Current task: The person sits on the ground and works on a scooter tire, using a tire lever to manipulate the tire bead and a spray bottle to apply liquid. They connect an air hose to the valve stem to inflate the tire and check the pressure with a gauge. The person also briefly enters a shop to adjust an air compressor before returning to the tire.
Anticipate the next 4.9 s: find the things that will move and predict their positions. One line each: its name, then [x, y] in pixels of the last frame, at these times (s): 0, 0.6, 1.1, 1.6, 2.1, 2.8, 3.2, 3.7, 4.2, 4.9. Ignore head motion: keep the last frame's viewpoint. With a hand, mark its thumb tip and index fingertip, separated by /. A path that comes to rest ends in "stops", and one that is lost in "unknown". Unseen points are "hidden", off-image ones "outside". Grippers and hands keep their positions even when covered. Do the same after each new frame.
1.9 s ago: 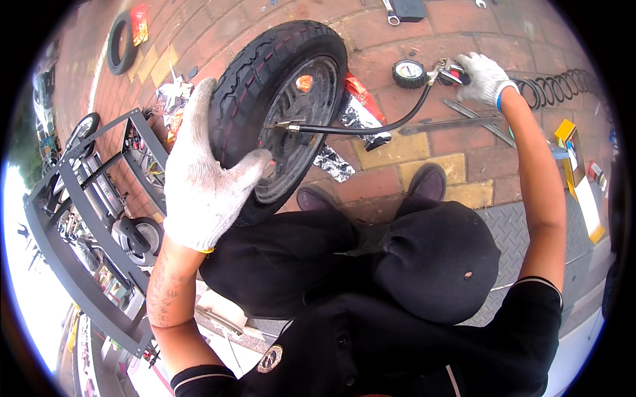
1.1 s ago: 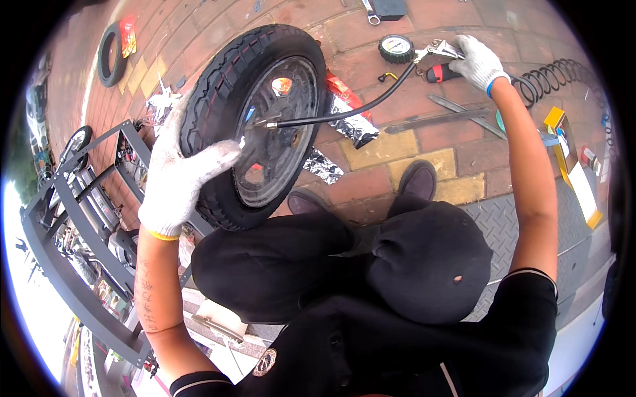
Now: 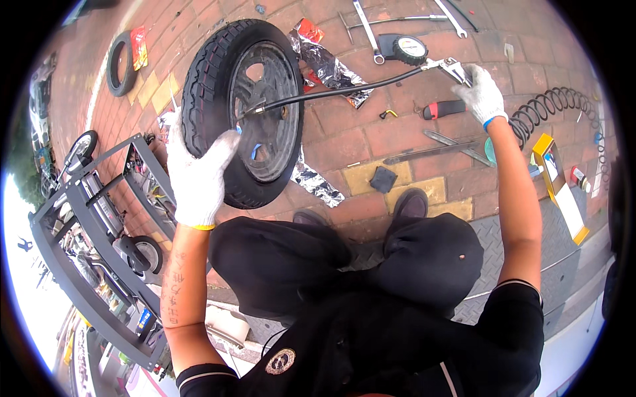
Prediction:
black scooter wheel with tire: [246, 112] [233, 108] [234, 111] [245, 116] [243, 97] [236, 76] [226, 78] [228, 80] stops
tire inflator with pressure gauge and air hose: [426, 64] [411, 56] [409, 55] [405, 51] [411, 52] [411, 52] [400, 43] [405, 43] stops
left hand: [232, 135]/[196, 108] [210, 121]/[200, 102] [206, 110]/[202, 95] [203, 64]/[214, 53] [202, 118]/[199, 97] [237, 128]/[171, 124] [224, 131]/[179, 124] [227, 137]/[181, 130] stops
right hand: [457, 85]/[466, 68] [439, 78]/[452, 64] [435, 80]/[449, 64] [415, 80]/[433, 56] [261, 181]/[268, 141] [263, 158]/[253, 132] [422, 55]/[434, 41] [425, 69]/[430, 50] stops

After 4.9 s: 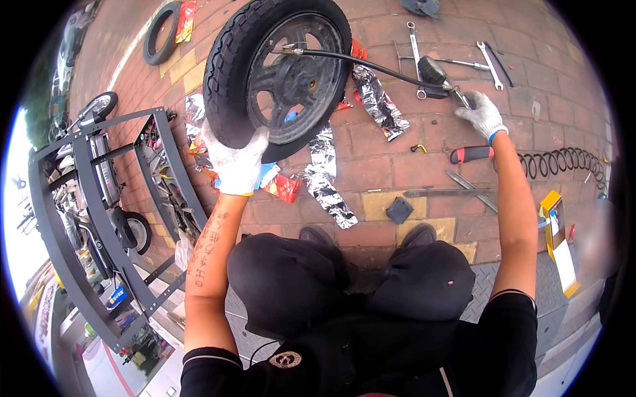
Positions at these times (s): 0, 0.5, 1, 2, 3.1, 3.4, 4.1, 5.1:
tire inflator with pressure gauge and air hose: [446, 86] [446, 85] [446, 83] [441, 84] [465, 104] [464, 104] stops
left hand: [265, 131]/[217, 108] [264, 127]/[218, 107] [265, 124]/[216, 106] [260, 129]/[213, 111] [253, 130]/[208, 119] stops
right hand: [459, 111]/[468, 94] [458, 109]/[468, 93] [456, 107]/[468, 93] [449, 105]/[460, 97] [464, 137]/[495, 109] stops

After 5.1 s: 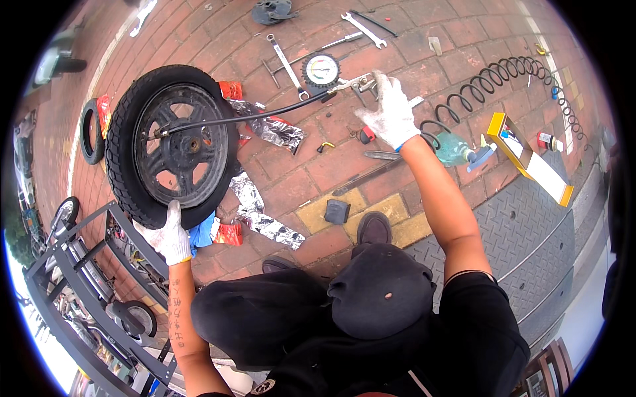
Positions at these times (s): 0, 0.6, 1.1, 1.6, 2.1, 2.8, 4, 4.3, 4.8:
tire inflator with pressure gauge and air hose: [337, 85] [336, 87] [336, 86] [336, 87] [336, 87] [335, 88] [334, 80] [237, 97] [317, 88]
left hand: [173, 200]/[137, 203] [172, 201]/[138, 199] [172, 201]/[138, 201] [174, 200]/[137, 203] [174, 199]/[136, 203] [173, 199]/[139, 200] [182, 192]/[138, 195] [185, 194]/[142, 192] [176, 193]/[137, 193]

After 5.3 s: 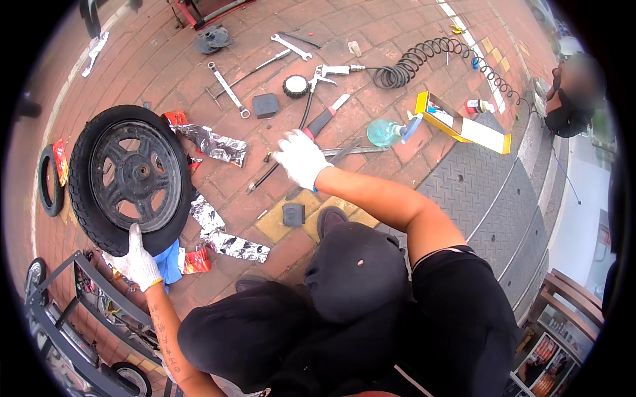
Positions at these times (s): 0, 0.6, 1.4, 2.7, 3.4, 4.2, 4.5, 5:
green spray bottle with blue trigger: [388, 133] [392, 126] [195, 253] [186, 243] [190, 242] [203, 241] [194, 237] [207, 235]
left hand: [136, 221]/[115, 229] [119, 223]/[99, 234] [82, 190]/[71, 189] [95, 196]/[74, 199] stops
right hand: [290, 166]/[284, 159] [388, 124]/[416, 106] [208, 240]/[181, 218] [181, 248]/[163, 234] [186, 246]/[167, 227] [201, 249]/[183, 235] [187, 245]/[168, 228] [198, 239]/[183, 224]

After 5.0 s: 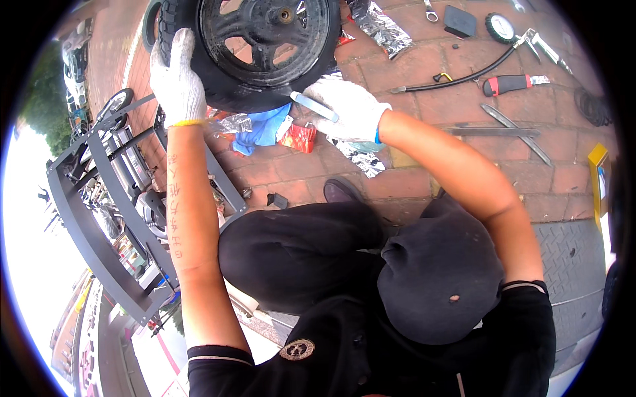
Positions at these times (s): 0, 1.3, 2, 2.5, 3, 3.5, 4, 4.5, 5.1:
green spray bottle with blue trigger: [340, 129] [310, 106] [304, 42] [353, 31] [384, 90] [375, 113] [337, 142] [331, 141] [401, 151]
left hand: [188, 29]/[171, 30] [180, 61]/[175, 40] [181, 53]/[171, 44] [179, 56]/[174, 42] [179, 61]/[171, 40] [177, 62]/[171, 37] [178, 62]/[172, 36] [185, 40]/[170, 36] [199, 37]/[172, 33]
right hand: [316, 118]/[306, 94] [265, 96]/[246, 67] [252, 12]/outside outside [354, 56]/[356, 47] [342, 86]/[341, 68] [299, 131]/[282, 96] [292, 132]/[278, 97] [380, 124]/[380, 88]

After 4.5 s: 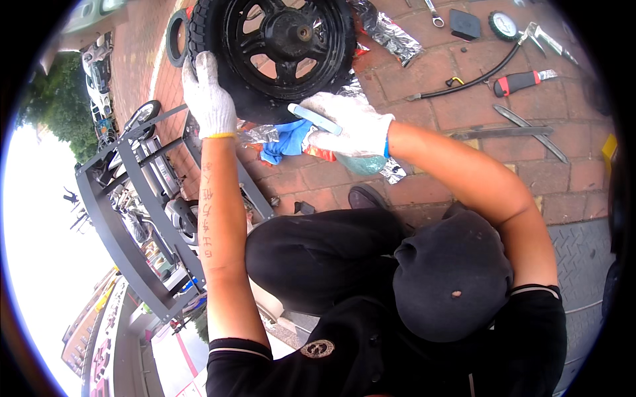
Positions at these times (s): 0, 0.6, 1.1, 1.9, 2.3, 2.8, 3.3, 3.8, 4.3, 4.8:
black scooter wheel with tire: [275, 44] [274, 45] [280, 38] [286, 65] [278, 70] [287, 68] [286, 68] [284, 63] [285, 69] [295, 70]
green spray bottle with blue trigger: [350, 149] [416, 156] [434, 146] [395, 123] [356, 88] [396, 78] [373, 78] [345, 125] [338, 155] [377, 162]
left hand: [210, 58]/[195, 54] [222, 56]/[197, 51] [228, 59]/[198, 42] [211, 51]/[200, 52] [212, 59]/[207, 52] [217, 53]/[202, 49] [206, 77]/[207, 51] [209, 67]/[213, 44] [205, 68]/[211, 42] [202, 54]/[205, 33]
right hand: [313, 141]/[299, 109] [395, 131]/[393, 96] [422, 114]/[424, 85] [368, 104]/[363, 64] [307, 64]/[290, 39] [353, 45]/[355, 33] [327, 51]/[323, 20] [292, 113]/[276, 90] [312, 156]/[300, 138] [346, 154]/[337, 141]

